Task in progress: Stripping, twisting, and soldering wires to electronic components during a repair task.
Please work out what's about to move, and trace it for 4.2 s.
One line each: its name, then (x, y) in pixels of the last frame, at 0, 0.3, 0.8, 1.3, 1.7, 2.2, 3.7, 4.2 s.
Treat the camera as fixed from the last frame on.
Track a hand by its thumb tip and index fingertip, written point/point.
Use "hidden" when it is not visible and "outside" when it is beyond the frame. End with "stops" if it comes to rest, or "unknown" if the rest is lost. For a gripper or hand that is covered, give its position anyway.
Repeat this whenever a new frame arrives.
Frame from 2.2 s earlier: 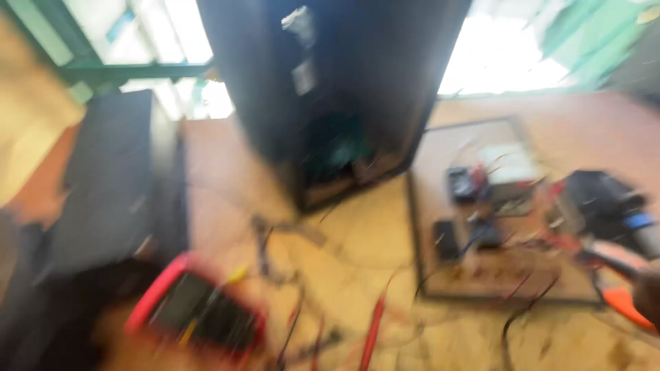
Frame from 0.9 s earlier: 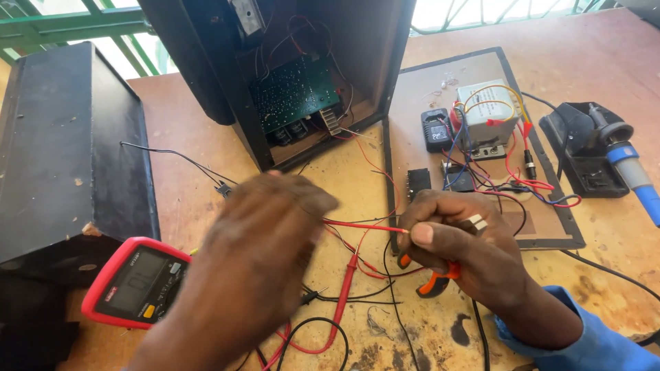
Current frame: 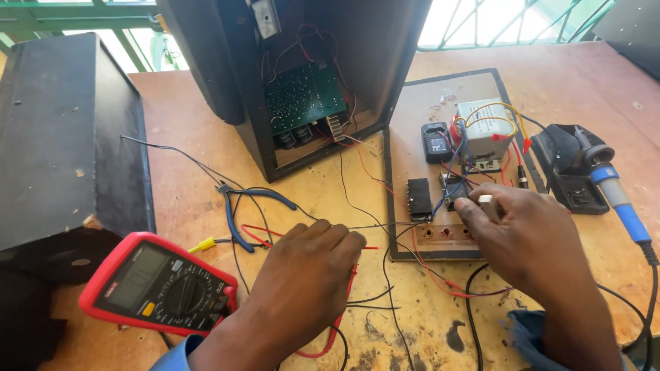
orange-handled pliers: (490, 211) (517, 260) (522, 270) (494, 280) (515, 219) (487, 213) (459, 223) (465, 240)
length of red wire: (276, 234) (278, 216) (296, 223) stops
thin dark blue lead wire: hidden hidden hidden (499, 189) (495, 181) (479, 174) (471, 164) hidden
left hand: (339, 263)/(349, 260) (369, 276)/(371, 266) (481, 209)/(487, 206) (491, 193)/(492, 188) (484, 177)/(483, 183) (467, 182)/(469, 182) (461, 147)/(469, 159) (480, 163)/(474, 168)
right hand: (460, 204)/(469, 215) (471, 204)/(452, 232) (488, 221)/(468, 237) (479, 271)/(484, 232) (493, 224)/(532, 216) (468, 216)/(449, 215) (447, 206)/(447, 178) (476, 197)/(476, 216)

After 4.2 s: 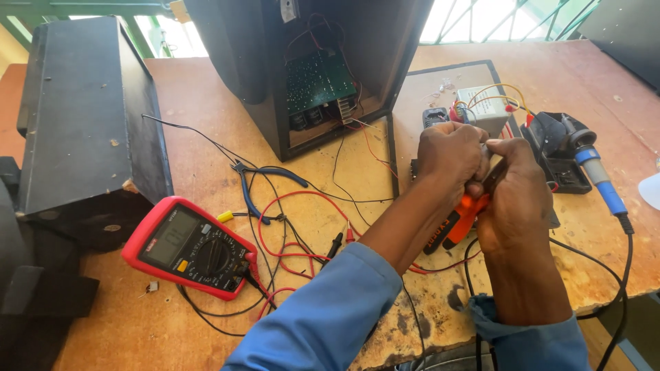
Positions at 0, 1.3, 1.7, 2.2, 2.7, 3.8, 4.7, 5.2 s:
orange-handled pliers: (469, 207) (407, 240) (394, 245) stops
length of red wire: (301, 192) (301, 192) (301, 192) (301, 192) (344, 223) (340, 187) (344, 197) (341, 197)
left hand: (483, 139)/(478, 142) (403, 106)/(409, 113) (335, 175)/(334, 176) (350, 220)/(356, 222) (334, 221)/(340, 223) (474, 185)/(468, 198) (466, 187)/(462, 191) (451, 192)/(456, 187)
right hand: (482, 165)/(482, 180) (397, 193)/(400, 211) (386, 219)/(390, 191) (440, 177)/(458, 153) (446, 176)/(457, 156) (468, 182)/(466, 171) (475, 184)/(464, 178) (468, 186)/(461, 195)

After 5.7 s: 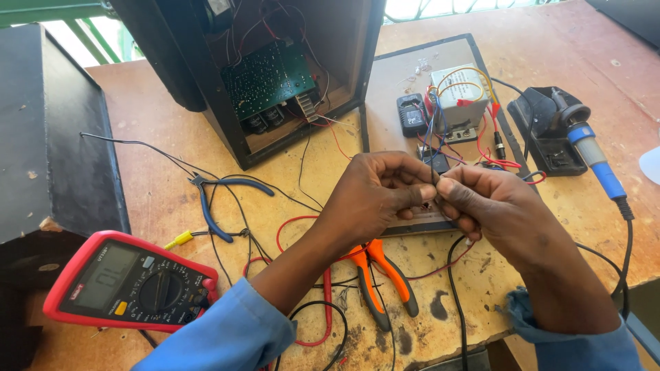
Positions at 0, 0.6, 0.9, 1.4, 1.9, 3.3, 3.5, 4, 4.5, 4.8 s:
length of red wire: (290, 220) (290, 220) (358, 251) (348, 257) (344, 253) (320, 258) (314, 238) (381, 212) (394, 260) (395, 286)
thin dark blue lead wire: (432, 171) (425, 163) (429, 167) (433, 169) (428, 165) (434, 157) (416, 147) (416, 173) stops
left hand: (436, 192)/(433, 186) (429, 182)/(424, 179) (431, 180)/(429, 179) (433, 186)/(431, 182) (427, 179)/(426, 175) (417, 180)/(422, 180) (404, 170)/(407, 171) (346, 216)/(350, 233) (344, 313)/(347, 298) (330, 315)/(328, 299)
right hand: (440, 184)/(427, 200) (458, 167)/(447, 182) (436, 187)/(445, 174) (441, 187)/(440, 196) (430, 192)/(439, 172) (439, 176)/(433, 187) (421, 171)/(405, 174) (426, 191)/(430, 202) (438, 243)/(440, 253) (409, 280)/(409, 287)

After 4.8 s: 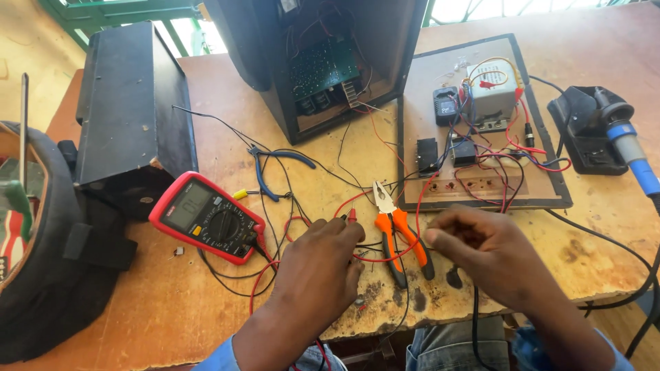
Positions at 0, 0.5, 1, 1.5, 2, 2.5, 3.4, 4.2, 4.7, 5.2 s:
length of red wire: (415, 243) (365, 264) (355, 264) (372, 264) (391, 260) (412, 253) (392, 240) (404, 200) (353, 155) (363, 146)
thin silver solder wire: hidden hidden hidden hidden (368, 215) (395, 197) (438, 168) (460, 141) (487, 156) (479, 165)
left hand: (356, 263)/(355, 250) (361, 267)/(358, 259) (360, 269)/(362, 250) (367, 236)/(360, 214) (366, 222)/(364, 234) (411, 236)/(388, 249) (444, 176)/(445, 186) (454, 137)/(416, 148) (467, 165)/(453, 189) (463, 169)/(455, 183)
right hand: (427, 237)/(427, 246) (375, 251)/(383, 251) (371, 253)/(374, 248) (373, 224)/(379, 223) (417, 214)/(423, 221) (440, 236)/(439, 238) (470, 179)/(468, 153) (468, 152)/(473, 156) (477, 150)/(476, 158) (478, 161)/(474, 164)

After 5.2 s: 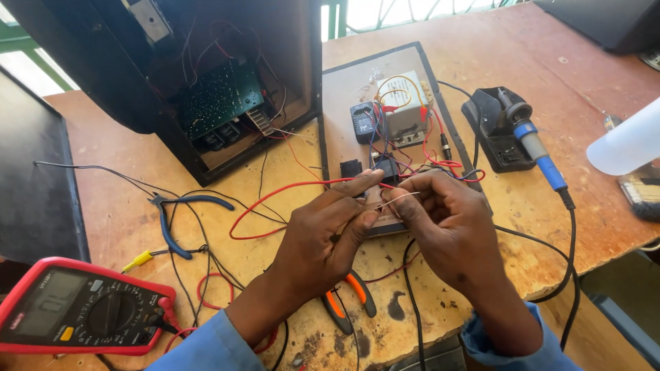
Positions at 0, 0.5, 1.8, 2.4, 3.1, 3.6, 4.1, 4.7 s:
length of red wire: (268, 195) (266, 191) (244, 195) (240, 197) stops
blue and grey soldering iron: (525, 131) (525, 131) (550, 171) (486, 198) (485, 197) (470, 200) stops
thin silver solder wire: (397, 199) (386, 201) (362, 202) (355, 204) stops
left hand: (378, 212)/(375, 223) (370, 217)/(378, 224) (348, 217)/(352, 237) (347, 221)/(332, 248) (344, 219)/(331, 248) (344, 219)/(330, 248) (345, 221)/(333, 246) (346, 221)/(336, 243)
right hand: (397, 193)/(395, 195) (577, 164)/(533, 160) (591, 209)/(563, 173) (531, 199)/(516, 192) (530, 199)/(517, 186) (516, 197)/(505, 189) (522, 192)/(502, 194) (518, 190)/(499, 195)

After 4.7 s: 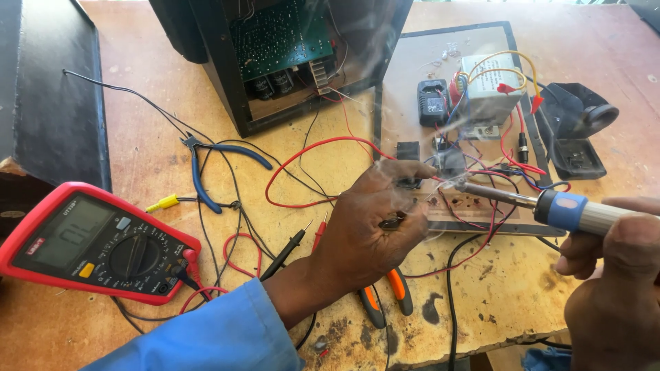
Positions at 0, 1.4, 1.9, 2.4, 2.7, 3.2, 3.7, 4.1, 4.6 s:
right hand: (640, 215)/(596, 215) (639, 210)/(606, 202) (642, 215)/(606, 205) (626, 233)/(608, 208) (632, 225)/(608, 211) (627, 219)/(598, 211) (634, 221)/(595, 214) (623, 222)/(595, 209) (624, 220)/(595, 210)

